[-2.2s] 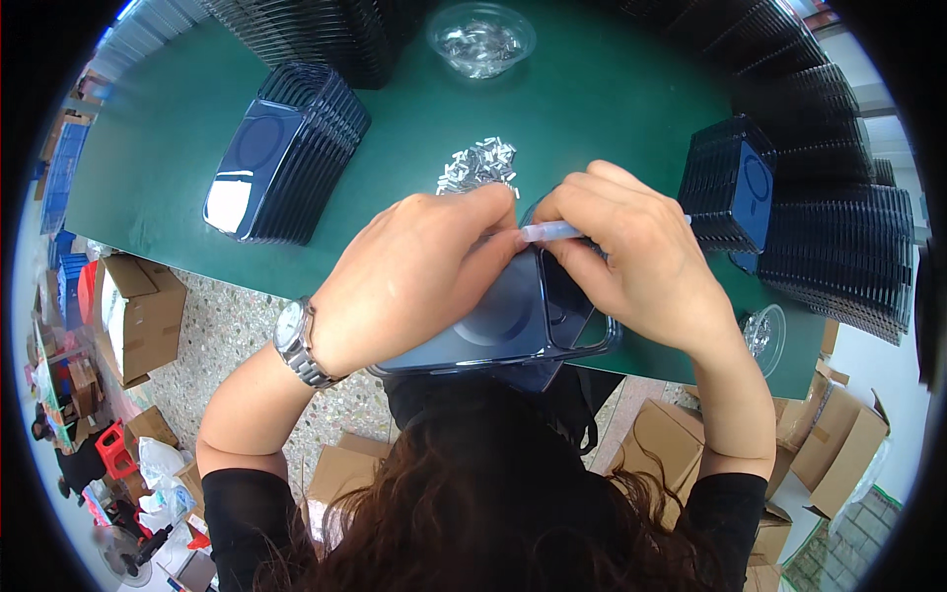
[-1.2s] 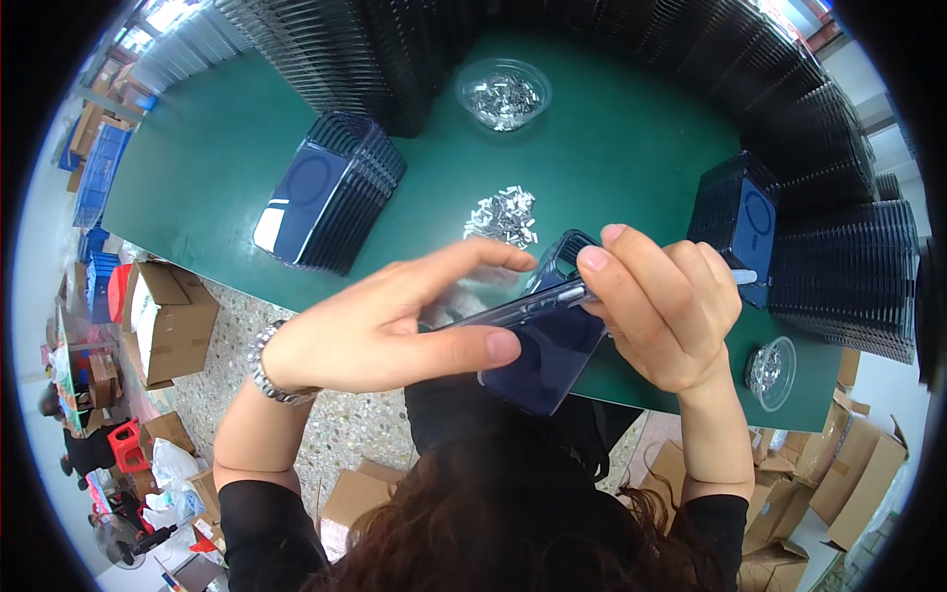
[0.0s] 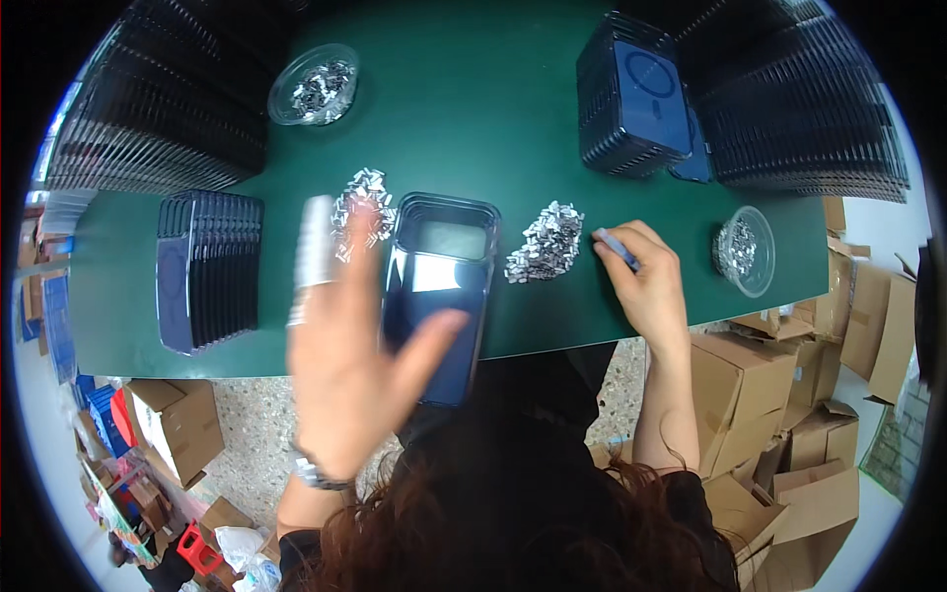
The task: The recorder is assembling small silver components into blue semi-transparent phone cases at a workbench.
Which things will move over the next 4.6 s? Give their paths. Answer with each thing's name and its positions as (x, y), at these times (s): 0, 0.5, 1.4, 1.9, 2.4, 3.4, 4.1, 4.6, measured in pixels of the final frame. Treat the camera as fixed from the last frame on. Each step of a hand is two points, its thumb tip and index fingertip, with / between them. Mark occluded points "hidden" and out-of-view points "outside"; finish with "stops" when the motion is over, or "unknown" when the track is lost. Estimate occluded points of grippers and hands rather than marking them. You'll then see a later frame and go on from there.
pale blue pen-shaped tool: (620, 252) (599, 253) (508, 270) (467, 262) (449, 281) (477, 257) (462, 255) (467, 253)
blue semi-transparent phone case: (440, 296) (374, 269) (419, 345) (426, 344) (404, 361) (344, 345) (378, 347) (354, 349)
left hand: (441, 316)/(368, 198) (417, 318)/(316, 199) (385, 290)/(393, 278) (399, 288)/(397, 286) (398, 304)/(378, 309) (297, 302)/(301, 294) (341, 303)/(341, 292) (321, 309)/(323, 300)
right hand: (602, 246)/(600, 237) (589, 255)/(596, 252) (483, 275)/(470, 266) (474, 266)/(463, 253) (454, 296)/(415, 245) (466, 265)/(455, 252) stops

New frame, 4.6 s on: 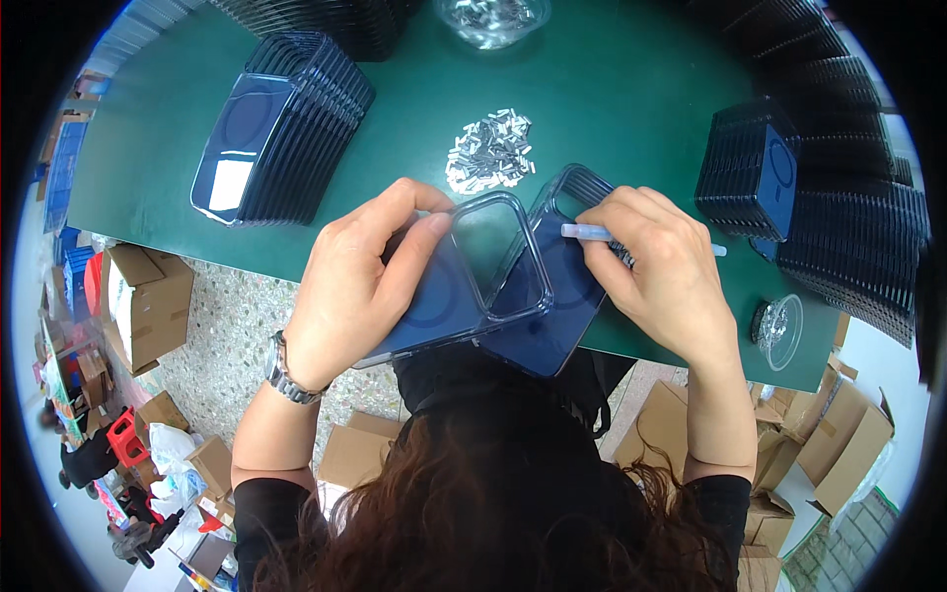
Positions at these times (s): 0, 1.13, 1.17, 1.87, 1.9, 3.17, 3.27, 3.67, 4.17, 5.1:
pale blue pen-shaped tool: (604, 234) (650, 196) (648, 199) (630, 228) (630, 221) (580, 251) (572, 258) (568, 264) (638, 263) (562, 139)
blue semi-transparent phone case: (444, 284) (480, 310) (486, 310) (520, 328) (520, 328) (508, 324) (504, 328) (488, 333) (477, 328) (396, 302)
left hand: (437, 225)/(438, 217) (492, 243)/(489, 237) (498, 247)/(494, 243) (562, 236)/(574, 217) (561, 237)/(573, 216) (517, 257)/(535, 240) (507, 261)/(528, 242) (501, 262)/(509, 258) (501, 262)/(484, 247) (382, 250)/(381, 248)
right hand: (595, 243)/(595, 227) (612, 217)/(602, 207) (608, 219)/(597, 208) (622, 227)/(616, 207) (621, 226)/(615, 206) (590, 257)/(599, 250) (583, 260)/(592, 254) (577, 269)/(586, 261) (565, 276)/(559, 242) (541, 148)/(544, 142)

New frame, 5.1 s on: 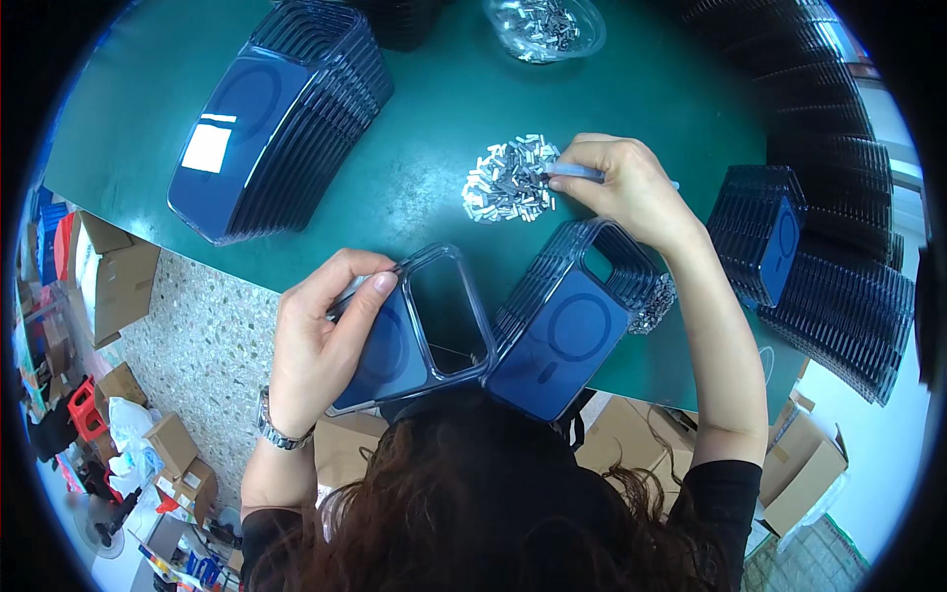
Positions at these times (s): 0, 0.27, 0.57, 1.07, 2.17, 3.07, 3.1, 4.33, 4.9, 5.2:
pale blue pen-shaped tool: (583, 173) (573, 165) (588, 160) (608, 249) (619, 242) (592, 267) (592, 267) (686, 301) (752, 345) (830, 507)
blue semi-transparent phone case: (397, 334) (428, 322) (433, 318) (502, 359) (517, 363) (526, 350) (523, 350) (541, 349) (533, 352) (524, 151)
left hand: (386, 277)/(383, 272) (411, 266)/(407, 258) (427, 259)/(418, 251) (544, 250)/(536, 261) (566, 261)/(550, 253) (543, 276)/(535, 265) (542, 274)/(533, 263) (539, 285)/(529, 271) (540, 404)/(501, 279) (459, 352)/(413, 44)
right hand: (560, 179)/(562, 171) (558, 181)/(564, 172) (567, 181)/(561, 161) (599, 255)/(593, 227) (599, 255)/(596, 237) (597, 282)/(578, 258) (596, 281)/(577, 256) (602, 295)/(602, 255) (633, 319)/(656, 303) (826, 553)/(853, 488)

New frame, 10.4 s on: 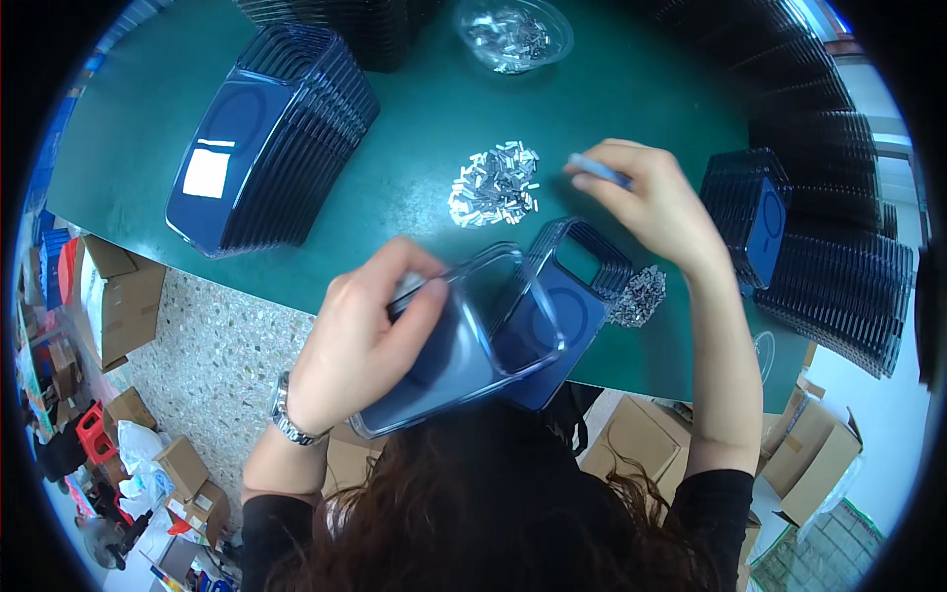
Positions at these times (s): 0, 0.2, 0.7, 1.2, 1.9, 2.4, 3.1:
pale blue pen-shaped tool: (607, 173) (565, 172) (525, 253) (550, 263) (626, 271) (717, 302) (710, 328)
blue semi-transparent phone case: (456, 343) (424, 352) (453, 344) (479, 359) (494, 335) (516, 291) (235, 134)
left hand: (433, 286)/(429, 274) (396, 302)/(393, 298) (433, 286)/(433, 278) (480, 284)/(456, 280) (494, 263)/(471, 263) (503, 371)/(498, 241) (265, 185)/(201, 81)
right hand: (584, 178)/(579, 164) (544, 181)/(542, 170) (516, 268)/(503, 248) (528, 274)/(525, 260) (541, 268)/(558, 259) (617, 256)/(639, 234) (703, 312)/(708, 299)

